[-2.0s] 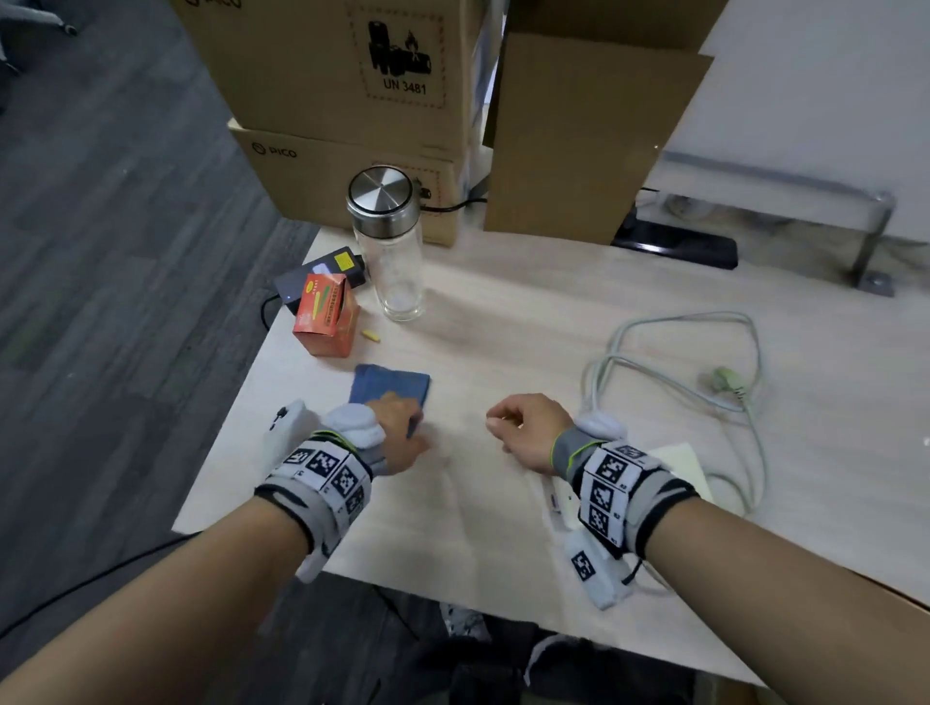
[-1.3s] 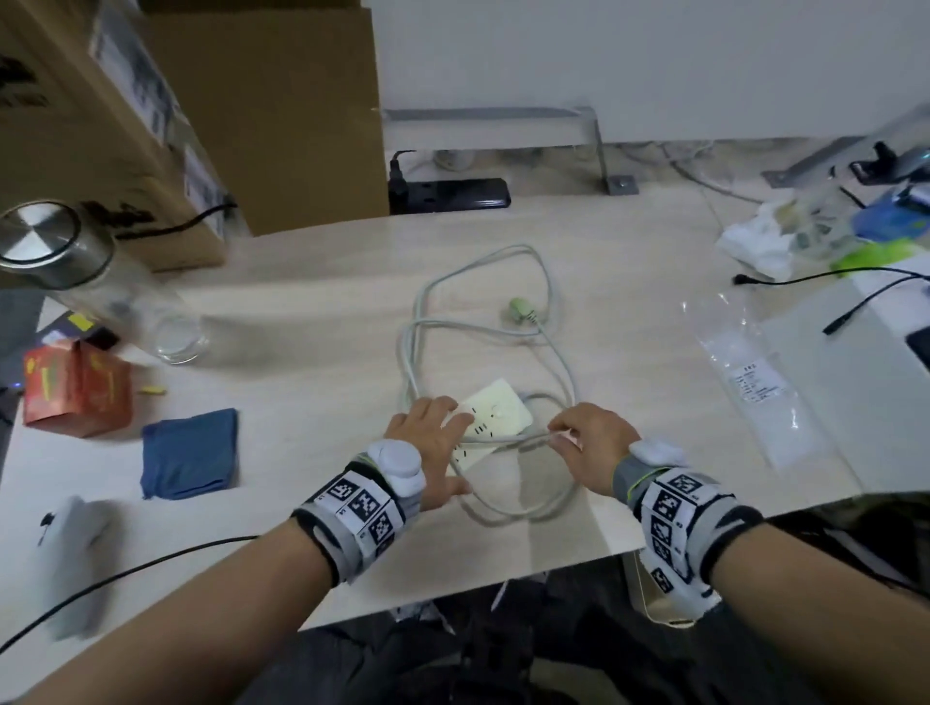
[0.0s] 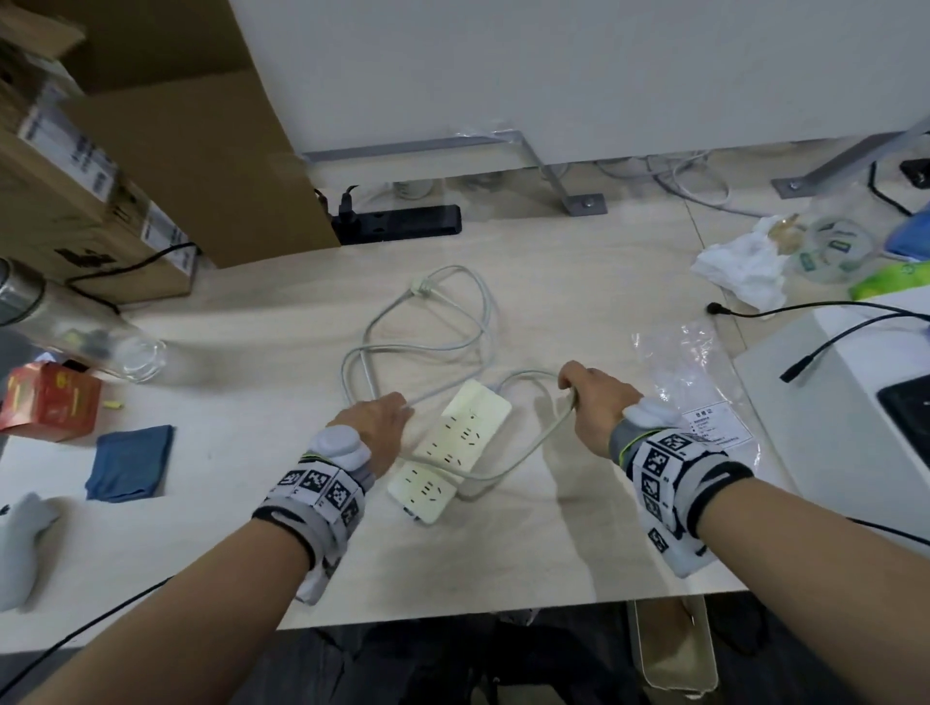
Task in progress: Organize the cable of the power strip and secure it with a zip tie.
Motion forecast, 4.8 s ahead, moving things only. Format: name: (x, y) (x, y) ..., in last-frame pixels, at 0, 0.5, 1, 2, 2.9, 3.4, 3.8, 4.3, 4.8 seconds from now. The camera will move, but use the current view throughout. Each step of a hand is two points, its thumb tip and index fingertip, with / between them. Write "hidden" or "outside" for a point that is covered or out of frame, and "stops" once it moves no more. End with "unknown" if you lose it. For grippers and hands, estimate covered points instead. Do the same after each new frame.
white power strip: (450, 451) (450, 451) (443, 458) (619, 281) (628, 323) (642, 370) (630, 387) (616, 407) (616, 407)
grey power strip cable: (421, 349) (369, 365) (355, 355) (314, 339) (329, 325) (371, 316) (398, 316) (392, 268) (423, 286)
left hand: (408, 404)/(399, 416) (347, 446)/(335, 399) (394, 456)/(389, 456) (526, 392)/(531, 364) (488, 328)/(491, 339) (398, 331)/(396, 359) (447, 335)/(448, 323) (468, 285)/(468, 266) (397, 312)/(381, 312)
right hand: (593, 407)/(563, 386) (572, 408)/(544, 386) (490, 440)/(449, 394) (574, 259)/(587, 308) (602, 295)/(666, 269) (601, 313)/(674, 304) unknown

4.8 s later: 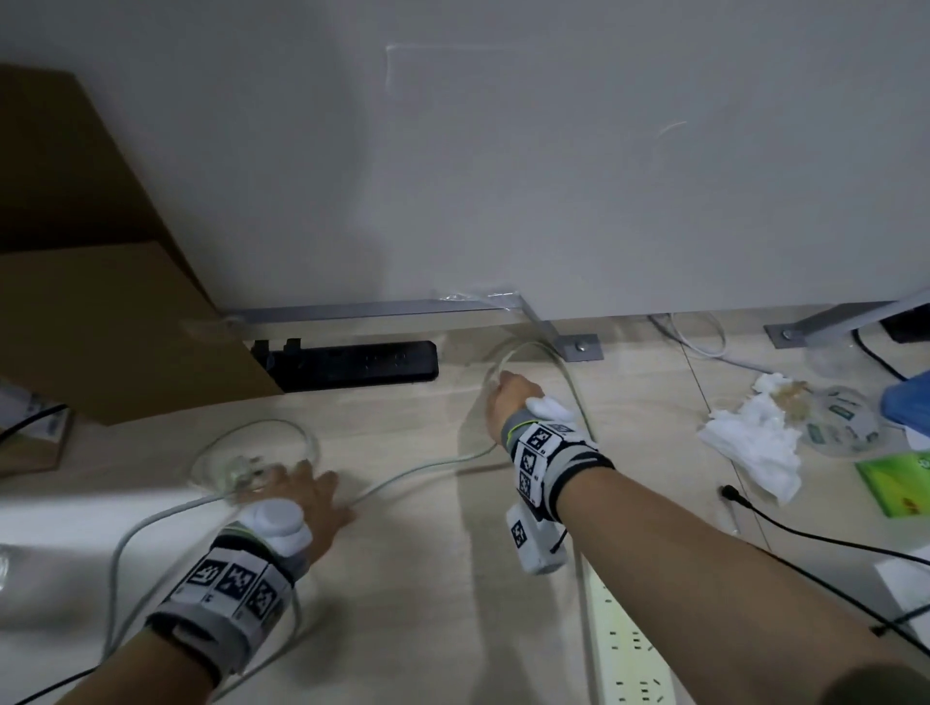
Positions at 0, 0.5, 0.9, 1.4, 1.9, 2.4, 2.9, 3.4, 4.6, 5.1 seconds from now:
grey power strip cable: (392, 480) (402, 486) (402, 486) (402, 486) (402, 486) (402, 486) (402, 486) (402, 486) (434, 444) (440, 446)
white zip tie: hidden hidden hidden hidden hidden (626, 403) (573, 364) (595, 331) (563, 332) (569, 331)
left hand: (356, 508)/(334, 498) (434, 524)/(423, 500) (550, 617)/(546, 574) (640, 667)/(619, 593) (611, 605)/(599, 560) (587, 465)/(600, 463) (546, 430)/(560, 446) (538, 368)/(524, 351) (537, 347)/(547, 358) (546, 345)/(556, 357)
right hand: (494, 394)/(496, 388) (525, 423)/(531, 432) (716, 556)/(706, 548) (704, 611)/(691, 594) (733, 544)/(724, 531) (661, 370)/(665, 379) (541, 400)/(557, 420) (607, 342)/(607, 342) (577, 328)/(570, 335) (576, 330)/(576, 351)

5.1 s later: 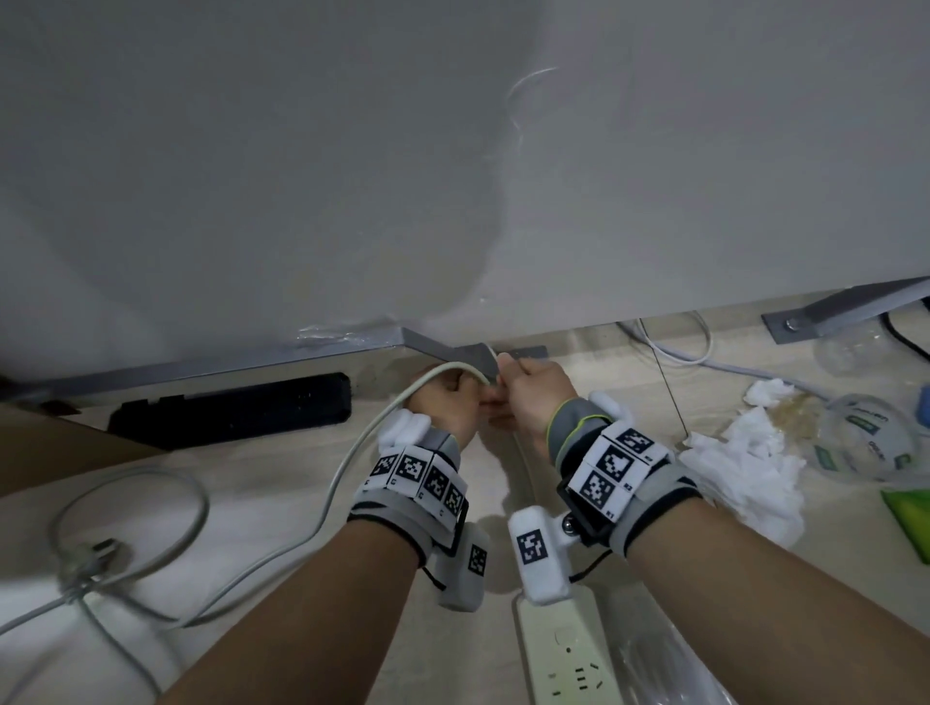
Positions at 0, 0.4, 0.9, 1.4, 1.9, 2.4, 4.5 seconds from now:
grey power strip cable: (320, 523) (386, 418) (400, 409) (401, 410) (400, 411) (409, 404) (327, 441)
white zip tie: (493, 355) (500, 355) (509, 373) (498, 374) (497, 370) (496, 360) (506, 380)
left hand: (468, 373)/(478, 388) (474, 379)/(477, 382) (486, 376)/(494, 391) (487, 378)/(496, 390) (485, 374)/(501, 385) (485, 371)/(495, 378) (431, 358)/(450, 386)
right hand: (501, 353)/(497, 382) (502, 355)/(500, 383) (505, 350)/(500, 360) (504, 347)/(499, 356) (497, 357)/(496, 367) (480, 377)/(491, 376) (543, 387)/(538, 379)

